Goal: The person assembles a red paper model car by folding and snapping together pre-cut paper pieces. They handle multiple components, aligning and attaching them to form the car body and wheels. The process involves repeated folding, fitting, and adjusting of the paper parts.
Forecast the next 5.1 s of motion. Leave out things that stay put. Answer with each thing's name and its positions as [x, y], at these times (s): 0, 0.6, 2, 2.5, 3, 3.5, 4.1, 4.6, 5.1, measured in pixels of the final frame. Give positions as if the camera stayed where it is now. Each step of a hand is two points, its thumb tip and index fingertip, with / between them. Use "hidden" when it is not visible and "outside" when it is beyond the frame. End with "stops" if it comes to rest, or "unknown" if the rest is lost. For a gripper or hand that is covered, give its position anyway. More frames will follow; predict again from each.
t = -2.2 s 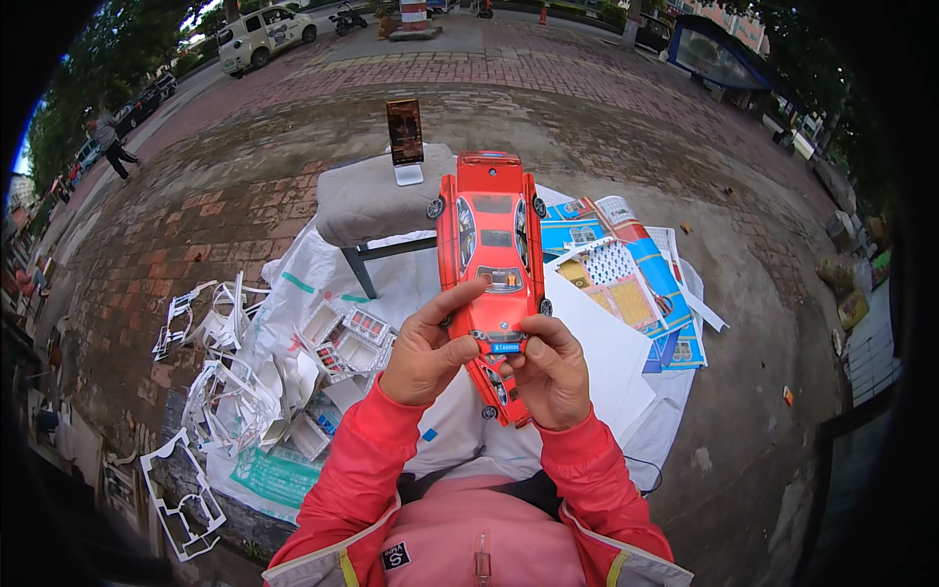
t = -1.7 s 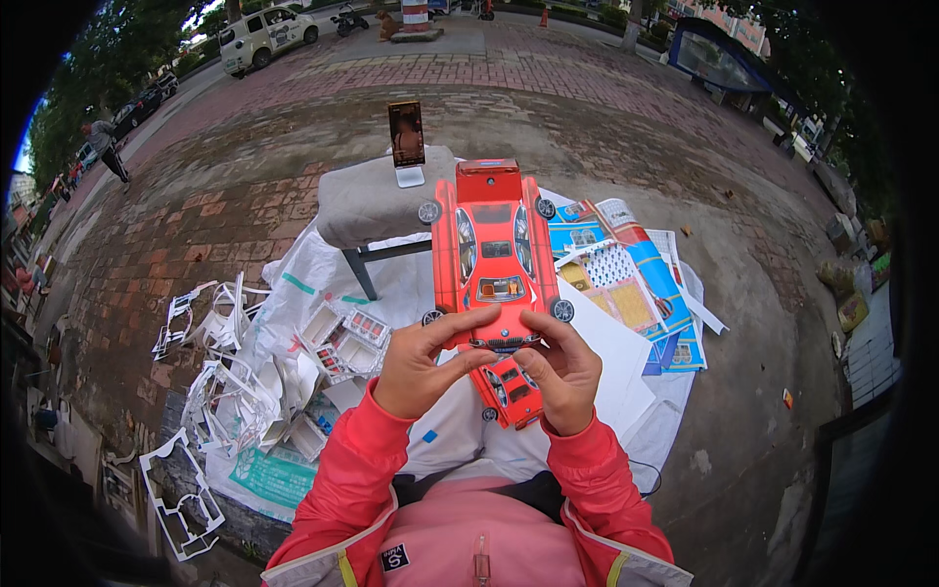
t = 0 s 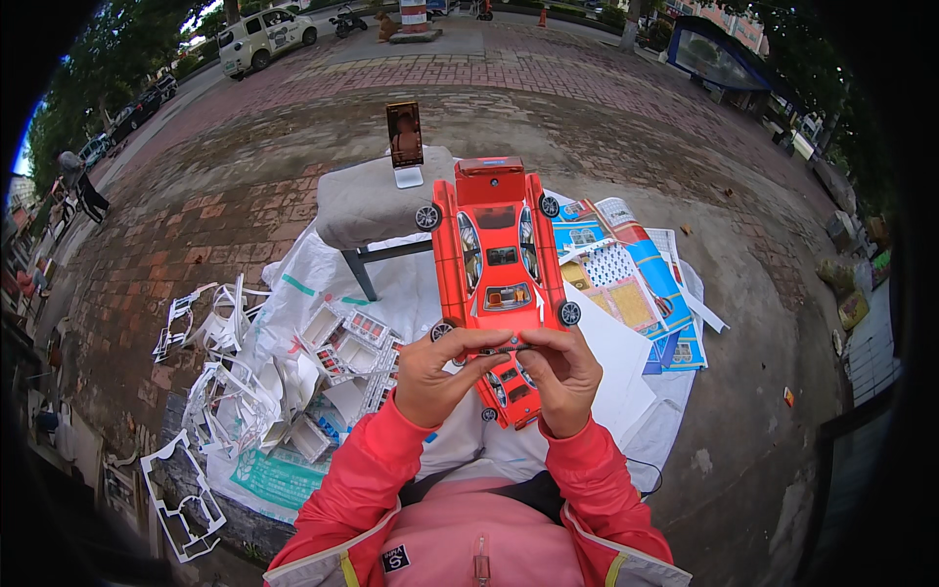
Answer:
folded red paper car body: [499, 258] [495, 257] [491, 322] [493, 326] [500, 349] [493, 322] [494, 316] [508, 333] [512, 328]
left hand: [496, 363]/[497, 330] [479, 360]/[489, 310] [460, 316]/[453, 273] [481, 329]/[444, 272] [471, 335]/[483, 283] [494, 336]/[485, 302] [501, 344]/[487, 299] [515, 370]/[502, 327] [515, 373]/[504, 335]
right hand: [519, 359]/[526, 334] [540, 349]/[530, 323] [519, 361]/[514, 334] [529, 343]/[534, 318] [532, 341]/[509, 318] [507, 346]/[505, 323] [498, 352]/[494, 335] [520, 361]/[534, 292] [516, 353]/[526, 306]

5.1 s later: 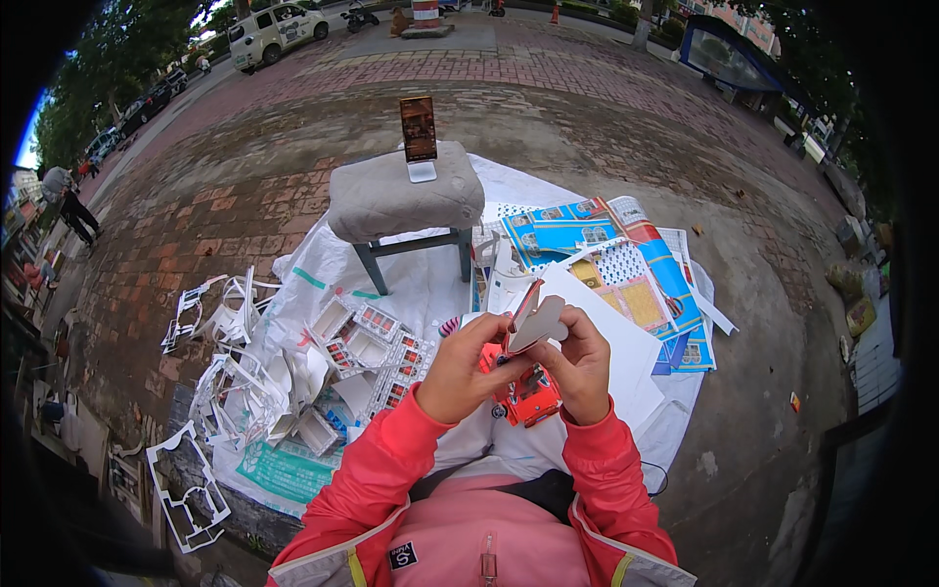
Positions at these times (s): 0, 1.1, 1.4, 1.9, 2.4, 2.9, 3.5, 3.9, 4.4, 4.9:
folded red paper car body: [525, 324] [521, 312] [520, 311] [502, 319] [403, 339] [359, 360] [384, 344] [429, 299] [578, 304] [415, 293]
flat red paper car cutout stack: [525, 390] [525, 390] [525, 390] [525, 390] [514, 370] [525, 346] [565, 351] [656, 335] [680, 349] [591, 328]
left hand: [527, 370]/[517, 331] [525, 353]/[515, 319] [522, 350]/[514, 319] [501, 335]/[491, 312] [402, 344]/[394, 332] [362, 359]/[353, 358] [390, 363]/[374, 362] [417, 290]/[438, 289] [562, 287]/[576, 296] [417, 267]/[427, 281]
right hand: [529, 350]/[539, 302] [536, 327]/[540, 334] [532, 333]/[537, 337] [547, 326]/[549, 309] [542, 336]/[556, 306] [574, 297]/[568, 287] [610, 312]/[603, 306] [690, 316]/[680, 299] [721, 338]/[716, 324] [640, 298]/[637, 291]

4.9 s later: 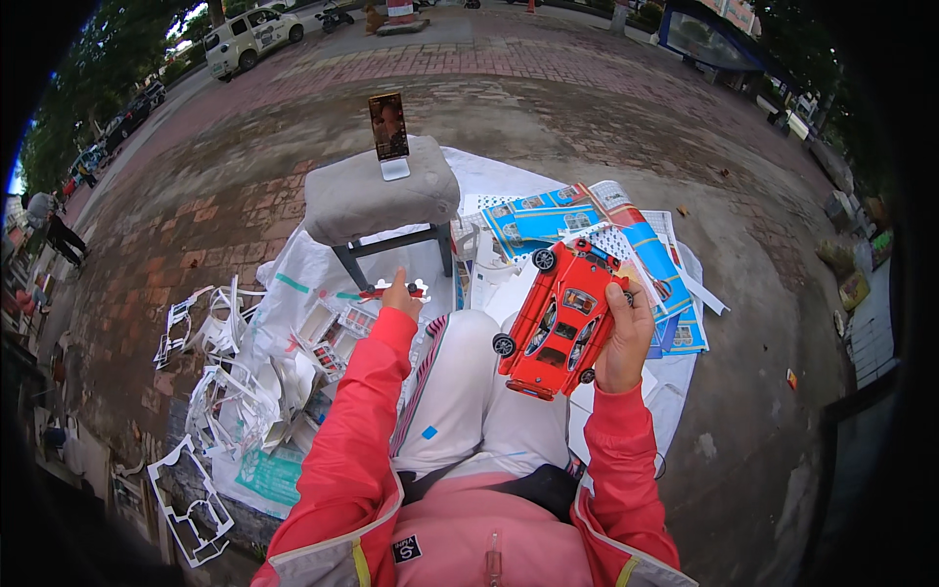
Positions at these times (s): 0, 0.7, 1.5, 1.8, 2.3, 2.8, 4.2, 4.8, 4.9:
folded red paper car body: [396, 292] [379, 305] stops
flat red paper car cutout stack: [563, 321] [516, 343] [520, 323] [525, 325] [517, 342] [513, 381] [512, 322] stops
left hand: [395, 265]/[407, 279] [485, 281]/[505, 281] [499, 312]/[498, 294] [510, 309]/[503, 298] [503, 308]/[497, 300] [505, 330]/[520, 336] [514, 354]/[509, 291] stops
right hand: [619, 285]/[617, 278] [547, 306]/[533, 288] [544, 309]/[541, 295] [544, 320]/[543, 305] [540, 320]/[533, 302] [537, 331]/[518, 307] [512, 323]/[526, 265] [510, 330]/[524, 269] [514, 329]/[523, 272]

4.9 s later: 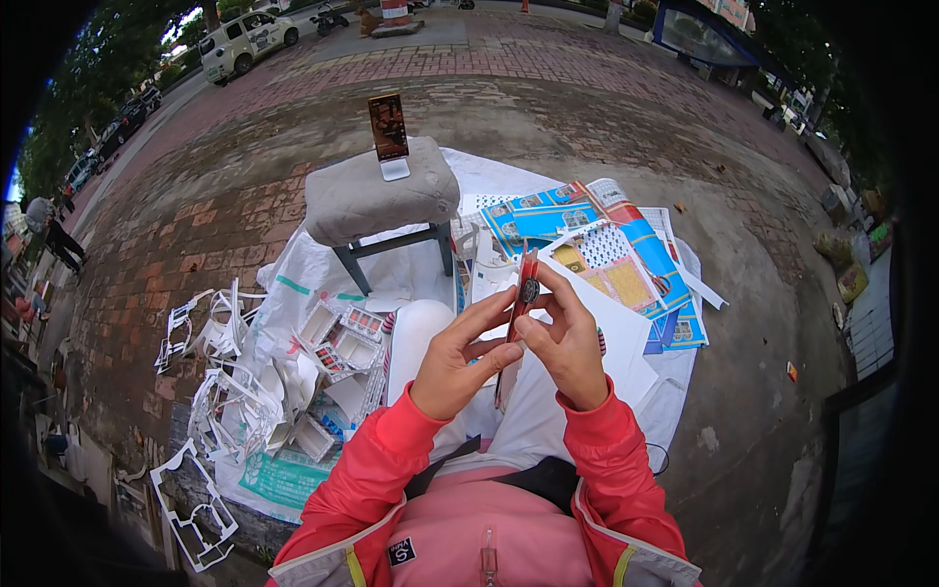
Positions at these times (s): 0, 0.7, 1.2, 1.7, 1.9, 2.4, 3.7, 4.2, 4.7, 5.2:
flat red paper car cutout stack: [519, 316] [544, 252] [503, 311] [491, 399] stops
red paper car cutout with white back: hidden [390, 231] [389, 253] [493, 298] [513, 320] [520, 323] [525, 309] [535, 307] stops
left hand: [517, 352]/[511, 289] [373, 257]/[362, 230] [354, 265]/[355, 242] [450, 298]/[459, 275] [478, 314]/[487, 294] [478, 301]/[479, 291] [498, 305]/[493, 297] [506, 301]/[500, 294] [502, 302]/[500, 287] [506, 312]/[510, 284]
right hand: [518, 323]/[526, 268] [592, 261]/[584, 256] [551, 291]/[543, 284] [547, 312]/[541, 277] [531, 308]/[526, 273] [522, 309]/[521, 292] [524, 316]/[530, 299] [528, 315]/[536, 306] [530, 313]/[536, 301] [535, 312]/[541, 295]

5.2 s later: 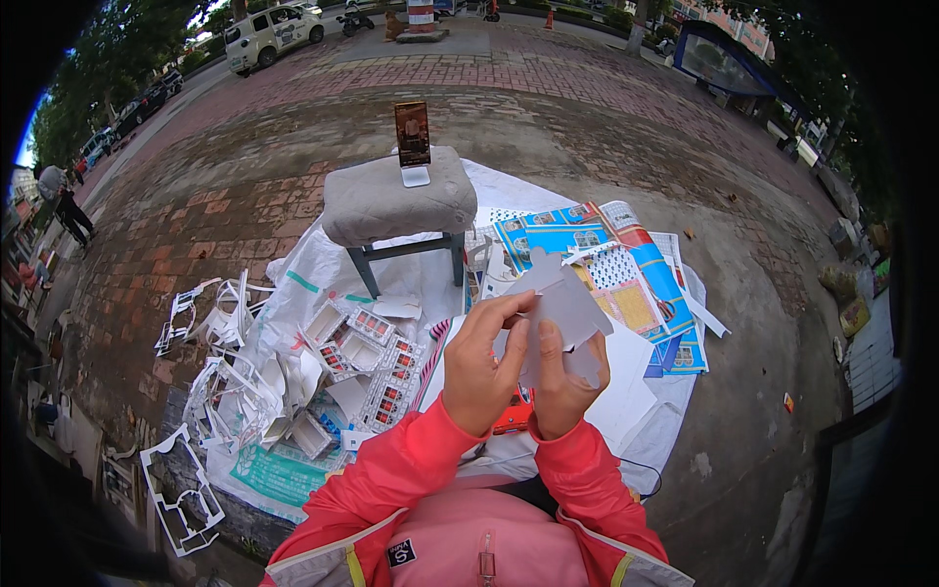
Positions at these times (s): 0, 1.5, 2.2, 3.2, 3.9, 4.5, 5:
red paper car cutout with white back: [555, 317] [529, 338] [524, 322] [535, 317] [521, 356] [513, 361] [505, 337]
left hand: [521, 324]/[527, 297] [508, 310]/[507, 297] [503, 305]/[503, 296] [514, 338]/[520, 290] [503, 327]/[502, 321] [499, 317]/[494, 315] [482, 317]/[466, 297]
right hand: [548, 327]/[555, 310] [534, 337]/[535, 320] [519, 339]/[527, 333] [532, 335]/[535, 311] [527, 344]/[522, 322] [517, 349]/[514, 330] [538, 328]/[539, 318]

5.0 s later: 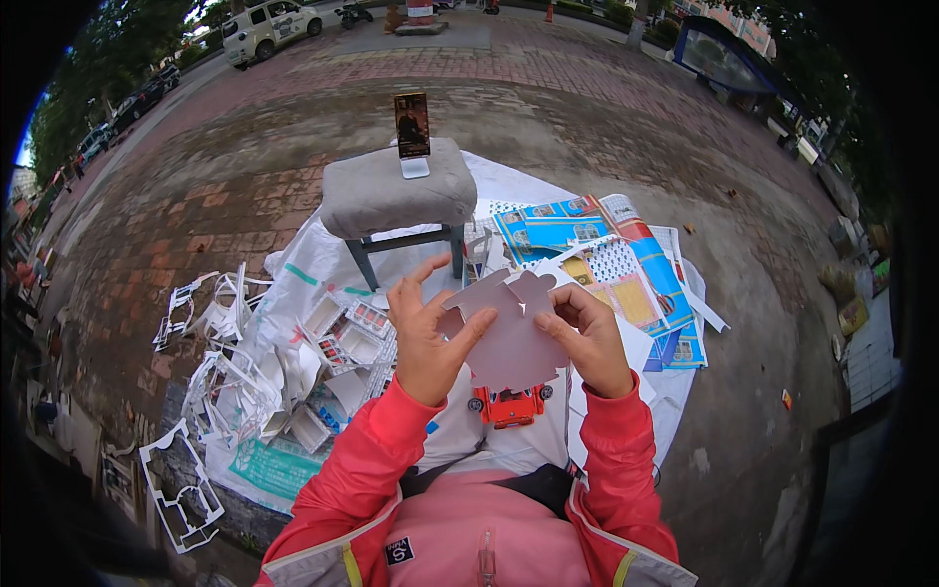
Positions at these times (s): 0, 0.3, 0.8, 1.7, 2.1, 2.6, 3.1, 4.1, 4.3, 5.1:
red paper car cutout with white back: [506, 330] [510, 336] [490, 313] [487, 312] [490, 313] [507, 331] [512, 361] [501, 355] [500, 361] [509, 354]
left hand: [483, 309]/[467, 289] [488, 325]/[490, 310] [481, 318]/[483, 314] [487, 330]/[486, 315] [485, 331]/[486, 315] [485, 325]/[482, 316] [498, 340]/[488, 336] [491, 317]/[488, 301] [492, 316]/[497, 298] [492, 335]/[497, 301]
right hand: [540, 321]/[540, 311] [536, 318]/[537, 305] [516, 306]/[514, 291] [502, 308]/[504, 299] [503, 327]/[494, 301] [528, 295]/[532, 267] [516, 332]/[517, 329] [521, 322]/[523, 296] [526, 320]/[525, 296] [522, 331]/[520, 313]

